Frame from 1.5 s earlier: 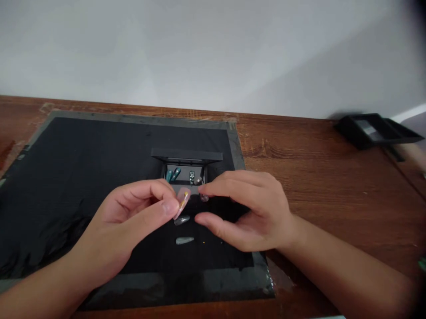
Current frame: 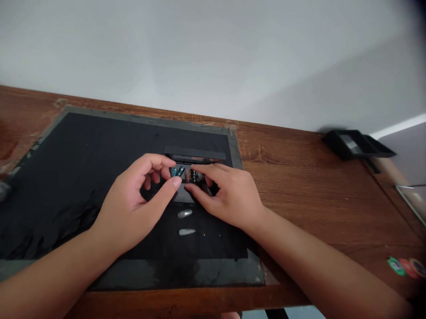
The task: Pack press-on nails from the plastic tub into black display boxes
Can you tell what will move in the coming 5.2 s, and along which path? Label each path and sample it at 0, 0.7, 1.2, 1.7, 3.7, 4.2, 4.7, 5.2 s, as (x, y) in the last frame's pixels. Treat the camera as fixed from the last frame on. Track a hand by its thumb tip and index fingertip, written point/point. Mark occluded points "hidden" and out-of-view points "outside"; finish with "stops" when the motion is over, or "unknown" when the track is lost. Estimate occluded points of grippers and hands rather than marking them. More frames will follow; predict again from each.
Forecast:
pink rhinestone press-on nail: (206, 192) (206, 192) (203, 193) (198, 193) hidden (197, 193) stops
shiny silver-grey press-on nail: (184, 214) (184, 214) (184, 214) hidden (192, 225) (200, 240) (194, 247) (196, 243)
slim grey press-on nail: (187, 231) (187, 231) (187, 231) (187, 231) (166, 259) (169, 251) stops
left hand: (176, 179)/(173, 167) (163, 175)/(168, 166) (165, 178)/(169, 170) (189, 219)/(187, 218) (166, 254)/(170, 265) (164, 252)/(175, 255) (164, 250)/(176, 249) (166, 251)/(177, 255)
right hand: (189, 184)/(191, 167) (211, 189)/(200, 184) (214, 190)/(208, 191) (209, 191)/(202, 195) (200, 227)/(198, 224) (209, 245)/(192, 239) (211, 235)/(186, 248) (206, 238)/(198, 245)

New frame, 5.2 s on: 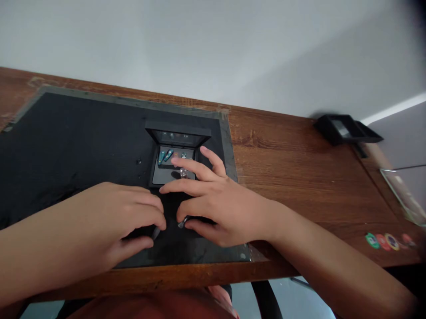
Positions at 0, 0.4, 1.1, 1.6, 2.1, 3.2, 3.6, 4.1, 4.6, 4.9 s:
slim grey press-on nail: (156, 232) hidden hidden hidden hidden (153, 186) (157, 172) (143, 182) (151, 175) (156, 180)
left hand: (152, 232)/(163, 235) (155, 204)/(167, 219) (163, 172)/(165, 167) (165, 177)/(166, 166) (172, 182)/(168, 171) (150, 186)/(134, 198) (154, 176)/(143, 184) (141, 189)/(139, 194) (146, 185)/(139, 188) (151, 183)/(153, 181)
right hand: (193, 218)/(185, 226) (185, 225)/(183, 222) (187, 223)/(182, 223) (189, 223)/(174, 220) (176, 226)/(186, 223) (197, 224)/(175, 226) (190, 225)/(176, 223) (196, 228)/(190, 240) (189, 199)/(187, 203) (190, 188)/(186, 189)

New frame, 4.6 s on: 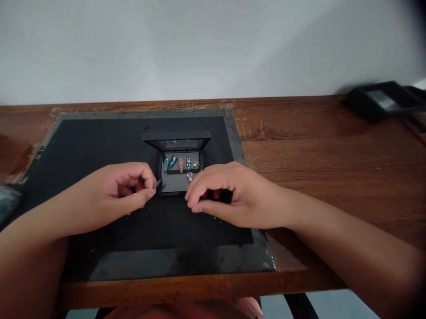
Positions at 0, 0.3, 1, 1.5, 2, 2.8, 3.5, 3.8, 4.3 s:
pink rhinestone press-on nail: (190, 178) (190, 178) (190, 178) (190, 178) (190, 178) (188, 179) (186, 182) stops
shiny silver-grey press-on nail: hidden hidden (187, 184) (182, 182) (174, 186) stops
slim grey press-on nail: (157, 184) (163, 189) (166, 188) (167, 185) (164, 183) (167, 183) stops
left hand: (153, 195)/(148, 198) (158, 192)/(161, 190) (166, 189)/(161, 192) (170, 180)/(160, 185) (164, 181)/(162, 174) (168, 190)/(166, 182) (171, 192)/(166, 184) (171, 194)/(168, 184) (169, 193)/(165, 182)
right hand: (195, 207)/(194, 212) (195, 195)/(191, 196) (194, 187)/(180, 176) (188, 179)/(175, 177) (185, 190)/(171, 177) (194, 186)/(193, 189) (190, 188)/(188, 188) (185, 190)/(180, 187) (192, 185)/(183, 182)

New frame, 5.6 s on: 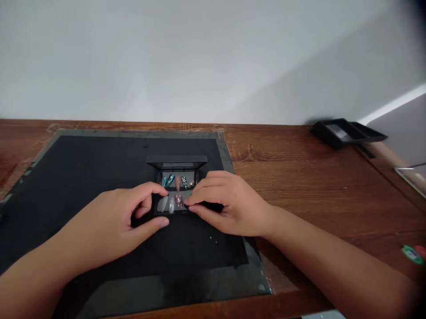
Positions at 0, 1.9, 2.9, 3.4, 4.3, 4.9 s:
silver rhinestone press-on nail: hidden hidden (188, 203) (191, 209) (196, 222) (196, 218)
left hand: (164, 216)/(162, 200) outside (192, 211)/(193, 192) (194, 215)/(195, 201) (201, 234)/(198, 222) (196, 227)/(194, 222)
right hand: (192, 207)/(188, 210) (194, 208)/(185, 206) (190, 218)/(186, 195) (191, 213)/(185, 201) (198, 222)/(182, 214) (197, 222)/(180, 208)

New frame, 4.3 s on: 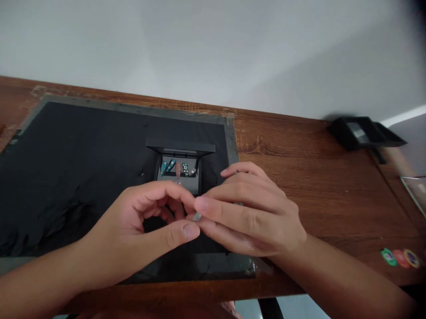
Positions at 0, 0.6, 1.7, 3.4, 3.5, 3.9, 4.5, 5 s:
silver rhinestone press-on nail: (197, 216) (197, 213) (209, 189) (186, 194) (186, 195) (187, 193) (187, 192) (186, 189)
dark green press-on nail: hidden (189, 208) (163, 185) hidden hidden (159, 189) (163, 188) (187, 200)
left hand: (200, 227)/(199, 215) (196, 220)/(194, 215) (166, 186)/(168, 210) unknown
right hand: (198, 216)/(183, 209) (197, 215)/(181, 203) (203, 194)/(207, 178) (192, 199)/(200, 197) (191, 200)/(204, 200) (188, 199)/(193, 197) (188, 204)/(194, 202) (190, 214)/(192, 197)

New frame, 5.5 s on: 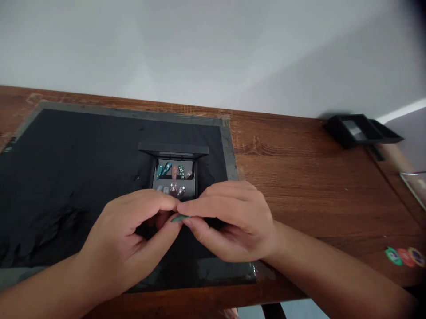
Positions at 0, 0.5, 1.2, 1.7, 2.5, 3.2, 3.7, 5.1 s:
dark green press-on nail: (178, 218) (185, 219) (180, 206) (187, 197) (190, 190) stops
left hand: (175, 213)/(183, 216) (183, 221)/(192, 212) (184, 216)/(177, 182) (175, 204)/(173, 181) (159, 201)/(164, 180) (166, 203)/(159, 189) (167, 199)/(162, 188) (158, 194)/(156, 181)
right hand: (187, 214)/(177, 213) (200, 217)/(187, 225) (187, 217)/(170, 212) (185, 203)/(185, 189) (189, 200)/(192, 186) (186, 200)/(205, 193) (190, 196)/(200, 191) (187, 196)/(189, 184)

